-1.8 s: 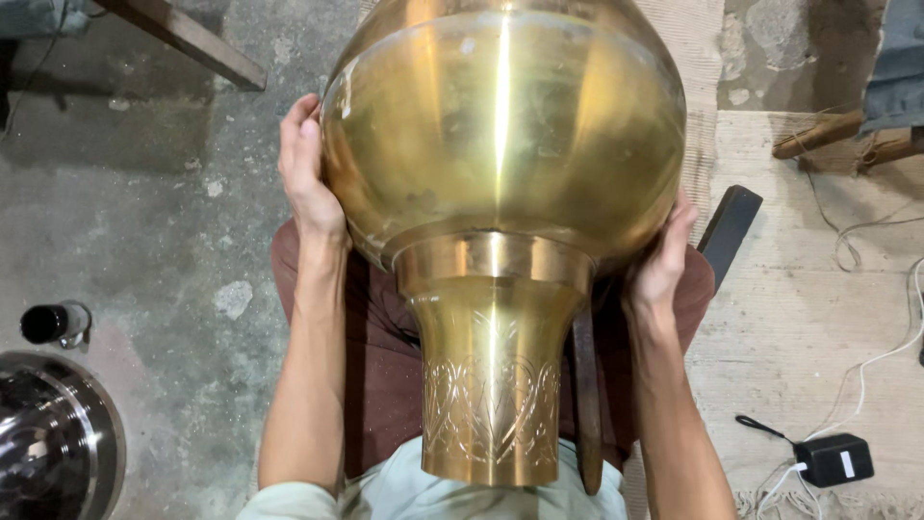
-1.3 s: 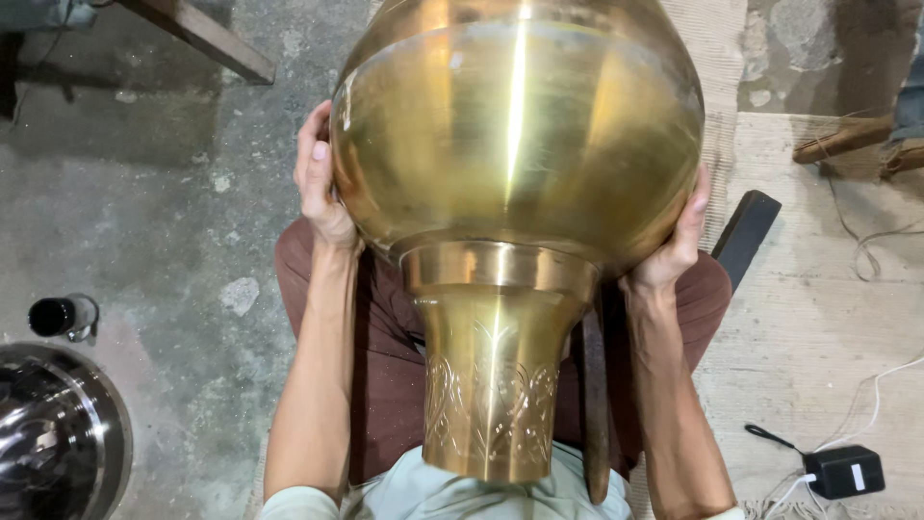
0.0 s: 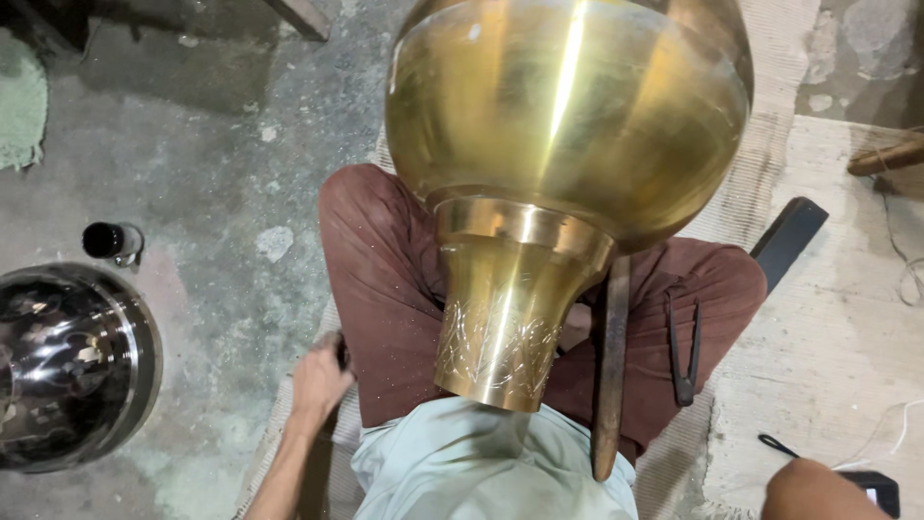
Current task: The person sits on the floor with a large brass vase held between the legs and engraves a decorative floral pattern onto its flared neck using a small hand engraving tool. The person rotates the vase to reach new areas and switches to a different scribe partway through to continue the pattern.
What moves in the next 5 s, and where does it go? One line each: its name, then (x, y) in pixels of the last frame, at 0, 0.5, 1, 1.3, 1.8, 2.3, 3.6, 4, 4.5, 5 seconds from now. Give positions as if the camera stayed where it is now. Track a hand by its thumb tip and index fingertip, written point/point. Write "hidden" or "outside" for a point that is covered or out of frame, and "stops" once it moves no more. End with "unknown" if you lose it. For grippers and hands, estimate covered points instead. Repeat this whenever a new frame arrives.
slim wooden-handled scribe with silver tip: hidden (286, 302) (435, 248) (310, 272) (324, 338) (311, 355) stops
orange-handled engraving tool with dark tip: hidden hidden hidden hidden hidden hidden (422, 256) (431, 254) (445, 259) (457, 253)
long dark wooden striking stick: (612, 364) (612, 364) (612, 364) (612, 364) (612, 364) (612, 364) (613, 357) (721, 364) (689, 341) (681, 345)
left hand: (358, 339)/(348, 319) (295, 283)/(304, 284) (448, 255)/(441, 230) (324, 291)/(303, 270) (380, 341)/(372, 301) (402, 336)/(393, 329) (444, 271)/(439, 251) (451, 265)/(448, 238) (464, 269)/(451, 238) (481, 259)/(458, 245)
right hand: (923, 517)/(905, 449) outside (787, 411)/(807, 377) (625, 371)/(668, 340) (737, 364)/(785, 357) (694, 409)/(714, 403) (588, 356)/(631, 326) (726, 381)/(709, 346) (651, 370)/(668, 348) (631, 361)/(644, 352)

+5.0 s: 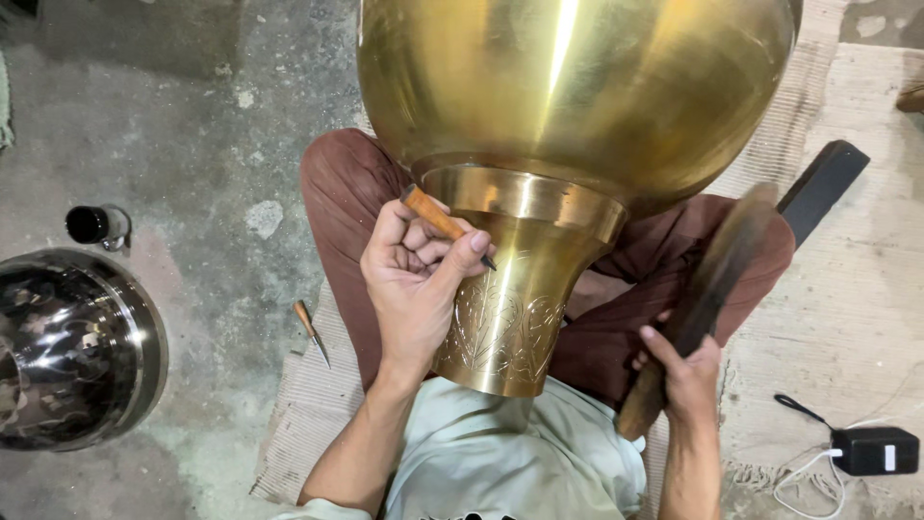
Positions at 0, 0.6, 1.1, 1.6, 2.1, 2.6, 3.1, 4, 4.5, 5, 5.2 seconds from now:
large brass vase: (556, 116) (556, 116) (556, 116) (556, 116) (556, 116) (556, 116) (556, 116) (544, 123) (544, 129) (542, 134) (540, 137)
orange-handled engraving tool with dark tip: (449, 227) (447, 227) (438, 233) (437, 235) (440, 228) (422, 233) (555, 338) (602, 274) (598, 278) (600, 283) (601, 287)
long dark wooden striking stick: (697, 311) (744, 298) (743, 303) (770, 365) (771, 360) (708, 301) (639, 342) stops
black metal divider compass: (699, 313) (699, 313) (699, 313) (708, 344) (715, 370) (708, 371) (699, 372) stops
left hand: (476, 233)/(449, 217) (471, 232)/(445, 214) (465, 238)/(438, 219) (462, 241)/(437, 215) (468, 238)/(442, 208) (446, 241)/(420, 215) (542, 369)/(545, 241) (475, 313)/(464, 311) stops
right hand: (643, 327)/(657, 316) (675, 325)/(707, 325) (687, 324)/(730, 331) (715, 352)/(767, 371) (720, 338)/(745, 355) (659, 317)/(674, 314) (608, 380)/(617, 330) (553, 270)/(575, 254) (549, 266)/(567, 260) (554, 271)/(568, 271) (556, 273)/(570, 273)

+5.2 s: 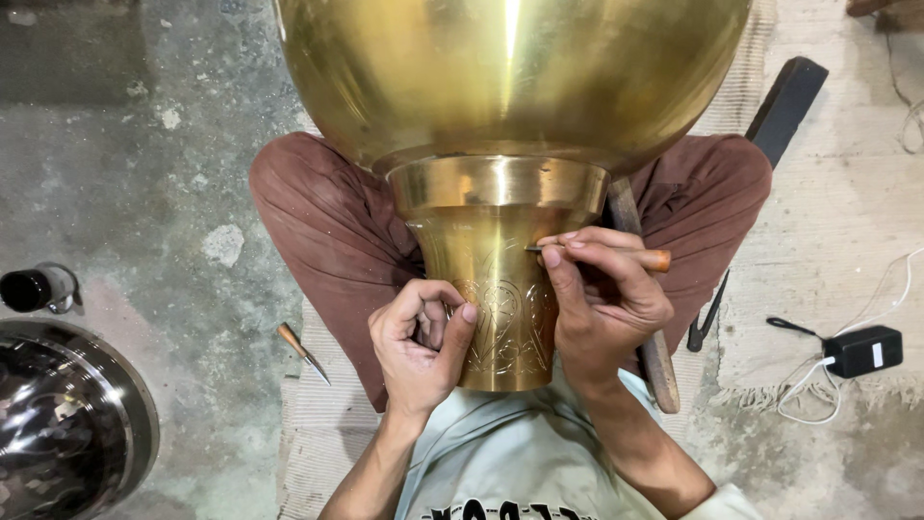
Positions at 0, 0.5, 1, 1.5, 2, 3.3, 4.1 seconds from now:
orange-handled engraving tool with dark tip: (599, 254) (598, 263) (597, 271) (597, 279) (593, 290) (578, 294) (596, 272)
left hand: (475, 303)/(460, 306) (470, 305)/(458, 307) (473, 305)/(460, 307) (475, 303)/(464, 308) (476, 304)/(465, 310) (475, 304)/(462, 309) (456, 305)/(444, 309)
right hand: (550, 248)/(565, 246) (551, 255)/(565, 256) (551, 264)/(565, 270) (554, 269)/(572, 258) (546, 272)/(557, 276) (531, 285)/(539, 288) (553, 262)/(566, 266)

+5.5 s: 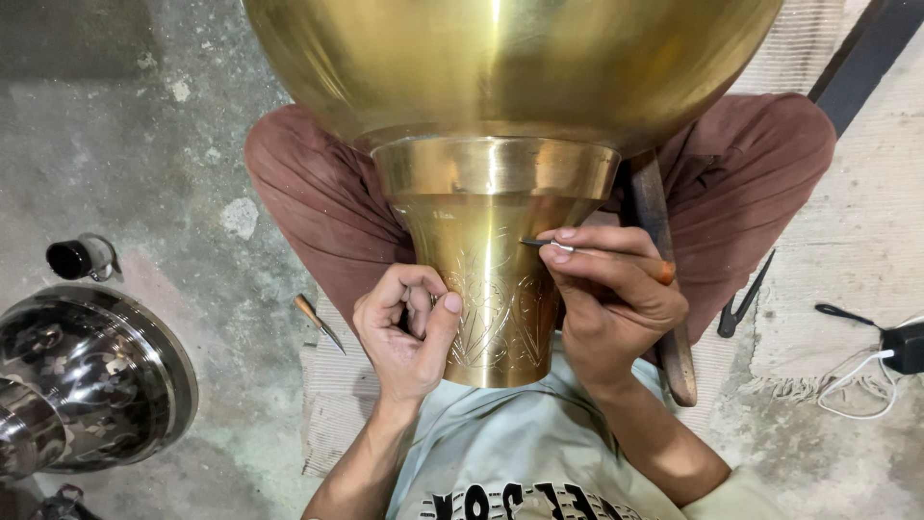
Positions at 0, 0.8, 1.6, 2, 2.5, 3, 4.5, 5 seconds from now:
orange-handled engraving tool with dark tip: (598, 256) (599, 245) (598, 235) (597, 234) (597, 231) (602, 226) (613, 235) (612, 237)
right hand: (544, 249)/(557, 253) (540, 253)/(555, 257) (555, 251)/(559, 260) (556, 249)/(559, 261) (555, 256)/(562, 264) (565, 260)/(569, 270) (548, 235)/(564, 249) (547, 242)/(564, 256)

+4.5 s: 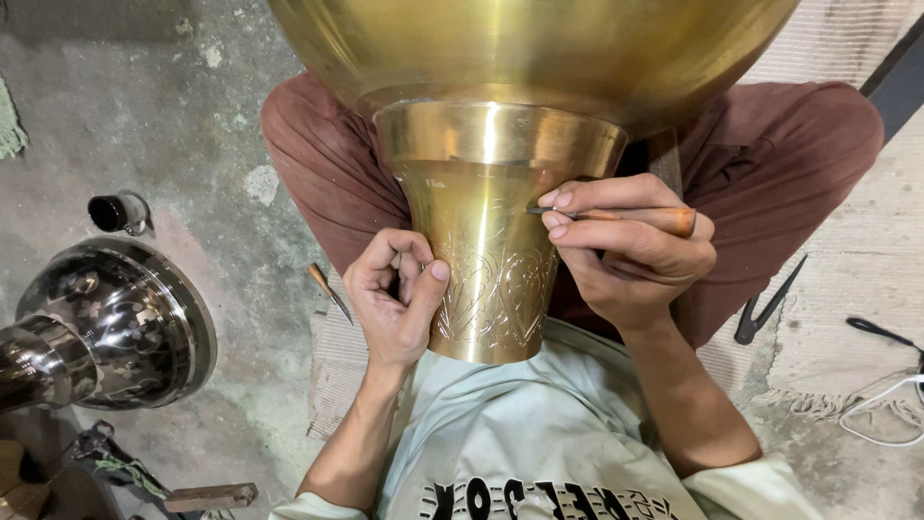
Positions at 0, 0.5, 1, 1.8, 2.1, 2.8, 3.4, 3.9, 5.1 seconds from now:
orange-handled engraving tool with dark tip: (611, 215) (610, 217) (595, 221) (581, 219) (584, 219) (583, 245) (574, 252) (571, 249) (660, 241)
right hand: (545, 212)/(557, 226) (543, 219)/(558, 234) (529, 225)/(545, 234) (530, 218)/(527, 222) (525, 225)/(529, 228) (526, 231)/(538, 238) (516, 236)/(525, 243) (509, 241)/(516, 251) (615, 238)/(633, 253)

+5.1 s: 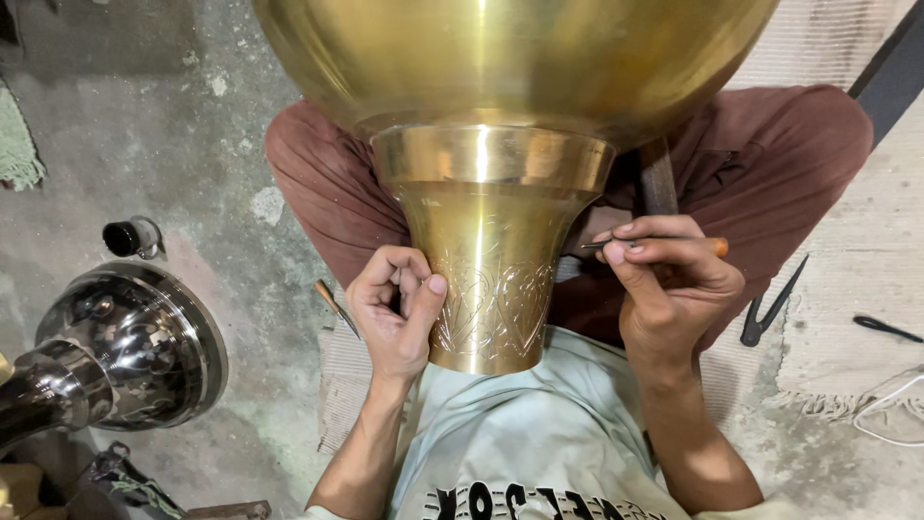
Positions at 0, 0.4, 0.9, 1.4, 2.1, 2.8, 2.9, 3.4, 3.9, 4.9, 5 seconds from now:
orange-handled engraving tool with dark tip: (653, 247) (645, 245) (608, 243) (608, 251) (623, 257) (586, 260) (584, 261) (578, 262) (608, 258) (592, 241) (594, 241)
right hand: (609, 246)/(627, 260) (602, 245)/(621, 254) (561, 247)/(578, 256) (561, 256)/(578, 266) (574, 259)/(592, 266) (530, 261)/(541, 269) (529, 262)/(540, 269) (522, 258)/(531, 262) (557, 257)/(572, 264) (539, 232)/(554, 234) (539, 233)/(554, 235)

